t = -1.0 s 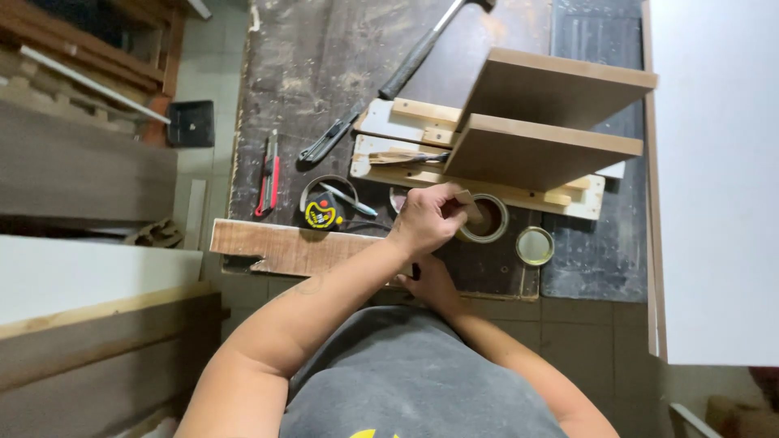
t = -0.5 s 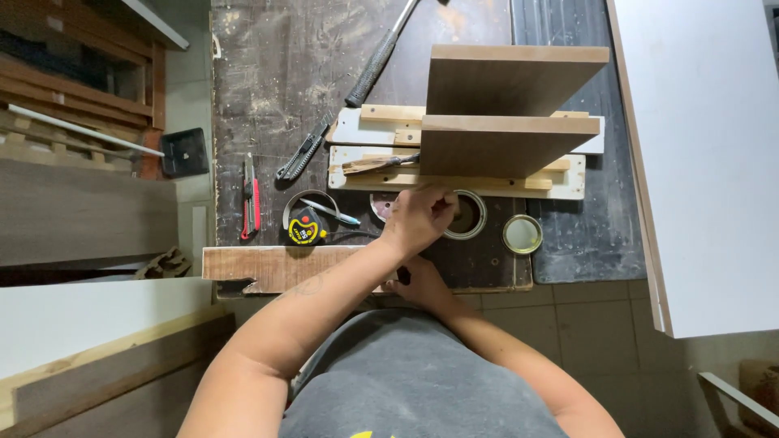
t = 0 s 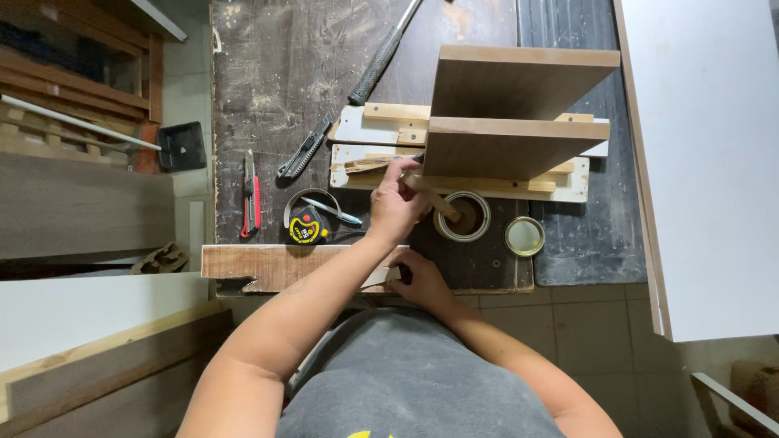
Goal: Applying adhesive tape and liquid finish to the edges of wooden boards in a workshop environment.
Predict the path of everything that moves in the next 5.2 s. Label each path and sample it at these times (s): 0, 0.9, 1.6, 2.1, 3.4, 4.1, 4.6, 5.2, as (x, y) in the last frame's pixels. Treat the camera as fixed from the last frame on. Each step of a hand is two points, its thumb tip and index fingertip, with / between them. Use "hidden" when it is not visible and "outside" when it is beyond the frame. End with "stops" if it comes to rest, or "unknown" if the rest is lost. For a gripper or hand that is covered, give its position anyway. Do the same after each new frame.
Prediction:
open metal can of amber glue: (464, 215) (464, 215) (464, 215) (464, 215) (300, 233) (199, 225) (211, 192) (229, 188)
thin wooden glue spreader stick: (438, 203) (439, 208) (454, 211) (497, 207) (280, 243) (162, 237) (197, 192) (231, 286)
short pale edge banding strip: (382, 276) (381, 275) (402, 273) (406, 278) (295, 290) (200, 271) (209, 237) (314, 270)
left hand: (426, 193)/(418, 169) (418, 209)/(424, 209) (432, 215)/(438, 220) (463, 211)/(464, 226) (283, 264)/(273, 225) (151, 241)/(179, 233) (190, 197)/(213, 199) (219, 294)/(227, 288)
right hand: (389, 282)/(389, 264) (393, 283)/(394, 265) (424, 278)/(427, 265) (421, 285)/(428, 269) (303, 293)/(301, 270) (205, 281)/(201, 255) (211, 250)/(209, 225) (325, 285)/(330, 266)

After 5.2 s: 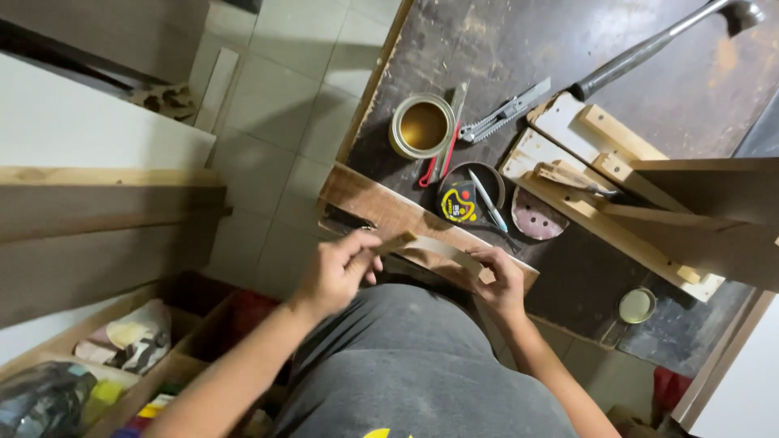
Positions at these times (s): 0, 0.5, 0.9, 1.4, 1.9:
thin wooden glue spreader stick: (389, 246) (408, 253) (398, 239) (394, 237) (415, 249)
left hand: (371, 247)/(385, 246) (395, 264)/(402, 255) (390, 257)/(393, 246) (386, 256)/(391, 242) (407, 267)/(411, 254)
right hand: (455, 272)/(470, 256) (460, 271)/(474, 262) (465, 275)/(471, 269) (468, 276)/(469, 270) (476, 282)/(474, 278)

